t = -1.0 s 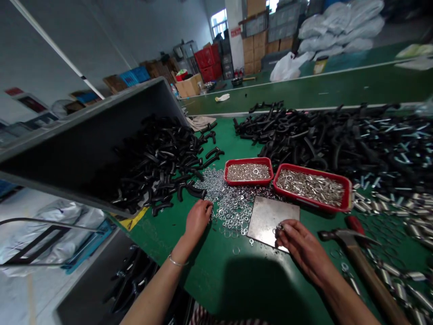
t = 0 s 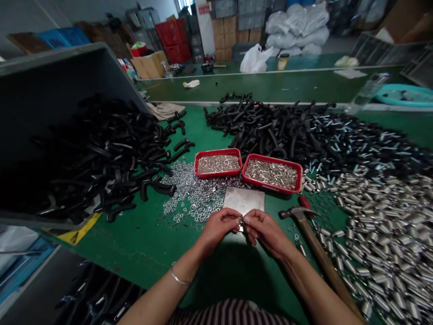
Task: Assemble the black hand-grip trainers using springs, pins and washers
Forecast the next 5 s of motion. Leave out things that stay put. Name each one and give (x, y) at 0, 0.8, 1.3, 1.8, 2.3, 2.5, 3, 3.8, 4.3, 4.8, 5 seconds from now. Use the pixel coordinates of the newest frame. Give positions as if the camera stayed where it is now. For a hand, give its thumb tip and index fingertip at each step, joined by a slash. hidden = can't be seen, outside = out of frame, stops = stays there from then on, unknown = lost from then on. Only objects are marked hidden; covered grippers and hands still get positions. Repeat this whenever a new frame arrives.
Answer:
silver coil spring: (242, 220) (254, 202) (261, 205) (254, 204) (241, 221) (182, 179) (200, 193) (211, 197) (226, 195) stops
black T-shaped grip handle: (163, 188) (165, 192) (160, 182) (227, 213) (230, 243) (189, 202) (206, 205) (216, 209) (232, 210) (236, 215) (235, 216)
left hand: (242, 221)/(240, 218) (167, 193)/(176, 189) (162, 189)/(166, 177) (234, 211)/(233, 200) (238, 231)/(241, 228) (193, 187)/(196, 190) (208, 193)/(209, 199) (218, 200)/(222, 201) (232, 197)/(234, 199) (237, 194)/(239, 198) (236, 195)/(237, 200)
right hand: (245, 217)/(246, 222) (253, 206)/(254, 201) (260, 208)/(262, 204) (251, 208)/(255, 204) (240, 216)/(238, 214) (214, 240)/(211, 240) (223, 246)/(219, 243) (241, 211)/(239, 208) (238, 211)/(239, 207) (284, 199)/(280, 191) (322, 174)/(323, 173)

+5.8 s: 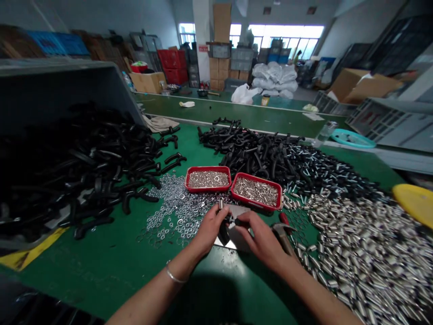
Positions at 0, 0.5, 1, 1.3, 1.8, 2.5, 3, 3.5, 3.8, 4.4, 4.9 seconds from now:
silver coil spring: (221, 206) (223, 204) (218, 207) (219, 209) (227, 223) (241, 215) (242, 218) stops
black T-shaped grip handle: (225, 230) (227, 219) (223, 224) (224, 226) (226, 240) (228, 236) (227, 222) (227, 222) (227, 222) (232, 222) (234, 222)
wooden-handled claw hammer: (290, 251) (290, 251) (290, 251) (290, 251) (290, 251) (290, 251) (290, 250) (294, 249) (289, 260) (272, 236) (263, 224)
adjusting bolt with black knob: (233, 221) (233, 217) (228, 223) (230, 225) (233, 229) (237, 235) stops
left hand: (229, 206)/(230, 211) (229, 207)/(226, 212) (222, 211)/(221, 217) (224, 215)/(223, 220) (229, 223)/(230, 224) (242, 223)/(238, 222) (249, 189)/(251, 192) (252, 181)/(253, 182) (248, 180)/(249, 180) (235, 209)/(230, 213) (241, 231)/(234, 204)
right hand: (239, 226)/(239, 221) (236, 218)/(237, 224) (226, 226)/(228, 231) (226, 228)/(227, 236) (233, 237)/(228, 241) (250, 242)/(248, 235) (292, 257)/(286, 243) (294, 235)/(285, 236) (282, 239)/(274, 240) (270, 237)/(267, 244) (263, 231)/(256, 224)

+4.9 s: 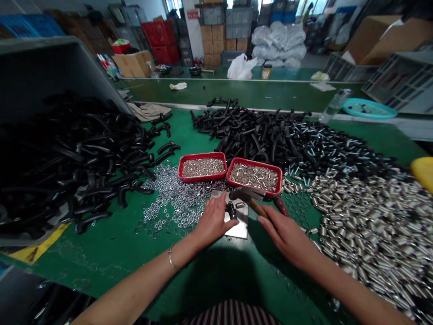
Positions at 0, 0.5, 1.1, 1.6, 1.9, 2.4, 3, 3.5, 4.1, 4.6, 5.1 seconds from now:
silver coil spring: (239, 206) (239, 206) (239, 214) (235, 219) (234, 216) (236, 209) (232, 215) (235, 215) (230, 212) (227, 210) (227, 210)
black T-shaped grip handle: (231, 211) (223, 216) (229, 231) (228, 230) (227, 231) (232, 236) (231, 246) (232, 248) (227, 253) (222, 227) (222, 227)
black hooked grip handle: hidden hidden hidden hidden (180, 144) (176, 198) (184, 260) (203, 239) (206, 237) (196, 218) (196, 218)
wooden-handled claw hammer: (261, 212) (254, 213) (268, 229) stops
left hand: (238, 220)/(229, 193) (232, 222)/(218, 200) (216, 149)/(217, 148) unknown
right hand: (259, 221)/(253, 213) (246, 217)/(241, 213) (233, 216)/(230, 220) (230, 219)/(228, 224) (229, 218)/(228, 220) (233, 214)/(234, 220) (230, 219)/(232, 225) (233, 221)/(236, 230) (222, 225)/(222, 226) (252, 177)/(254, 176) (251, 173)/(250, 174)

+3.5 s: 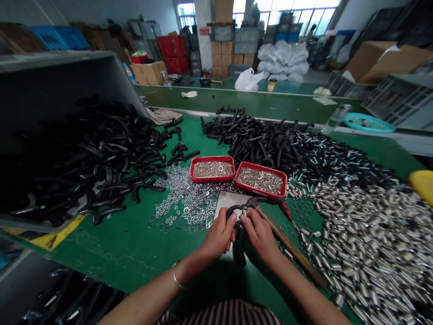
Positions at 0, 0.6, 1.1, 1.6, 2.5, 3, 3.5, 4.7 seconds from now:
silver coil spring: (244, 211) (239, 209) (236, 207) stops
black T-shaped grip handle: (240, 243) (234, 249) (229, 225) (229, 225) (229, 225) (229, 225) (231, 226) (230, 219)
black hooked grip handle: (230, 218) (228, 220) (219, 205) (219, 205) (219, 205) (219, 205) (229, 203) (224, 210)
wooden-handled claw hammer: (278, 234) (278, 234) (278, 234) (278, 234) (278, 234) (263, 215) (260, 210) (268, 228)
left hand: (236, 215)/(235, 218) (239, 236)/(228, 222) (241, 182)/(239, 182) (245, 171)/(246, 170) (225, 205)/(223, 209) (230, 207)/(227, 208) (237, 221)/(233, 214) (229, 217)/(227, 197)
right hand: (243, 216)/(245, 225) (232, 221)/(231, 222) (259, 179)/(261, 178) (258, 174)/(257, 175) (241, 199)/(242, 201) (261, 216)/(267, 214) (262, 213)/(259, 212) (263, 231)/(263, 231)

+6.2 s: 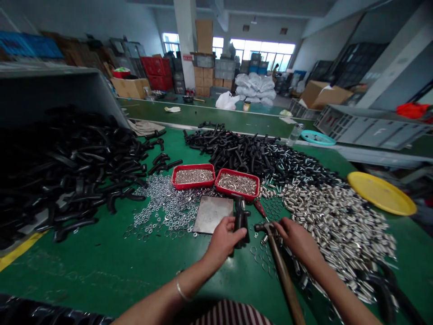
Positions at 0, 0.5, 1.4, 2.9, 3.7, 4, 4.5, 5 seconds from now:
silver coil spring: (223, 211) (215, 203) stops
black T-shaped grip handle: (244, 223) (203, 213) (204, 219) (204, 220) (209, 220) stops
black hooked grip handle: (238, 219) (212, 219) (220, 221) stops
red-handled awl: (260, 209) (272, 201) (225, 192) (219, 204) (239, 199) stops
left hand: (246, 228)/(239, 223) (199, 216)/(203, 217) (208, 216)/(206, 206) (209, 218)/(207, 206) (195, 183)/(196, 182) (185, 176)/(185, 176) (187, 174)/(186, 175) (188, 176)/(190, 175)
right hand: (275, 225)/(280, 231) (269, 206)/(273, 207) (215, 192)/(219, 195) (210, 203)/(213, 203) (236, 192)/(236, 193) (205, 175)/(206, 178) (204, 171)/(203, 172) (235, 196)/(236, 195)

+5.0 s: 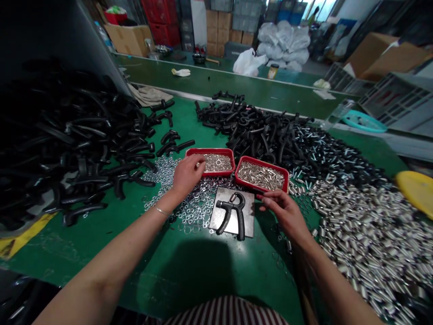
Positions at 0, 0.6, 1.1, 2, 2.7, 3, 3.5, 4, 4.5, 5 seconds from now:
wooden-handled claw hammer: (304, 278) (304, 278) (304, 278) (313, 269) (257, 227) (285, 243) (299, 241) (303, 245) (271, 203) (286, 210)
left hand: (205, 165)/(207, 165) (221, 203)/(221, 204) (233, 205)/(230, 207) (224, 196)/(225, 196) (204, 161)/(206, 161) (231, 191)/(236, 191) (239, 191)/(238, 193) (238, 196)/(238, 193) (197, 160)/(198, 162) (218, 171)/(218, 172)
right hand: (266, 200)/(264, 196) (235, 208)/(233, 208) (234, 207)/(234, 209) (300, 259)/(301, 244) (259, 225)/(263, 237) (284, 232)/(278, 239) (282, 230)/(275, 235) (283, 230)/(276, 236) (257, 205)/(256, 205) (270, 208)/(265, 214)

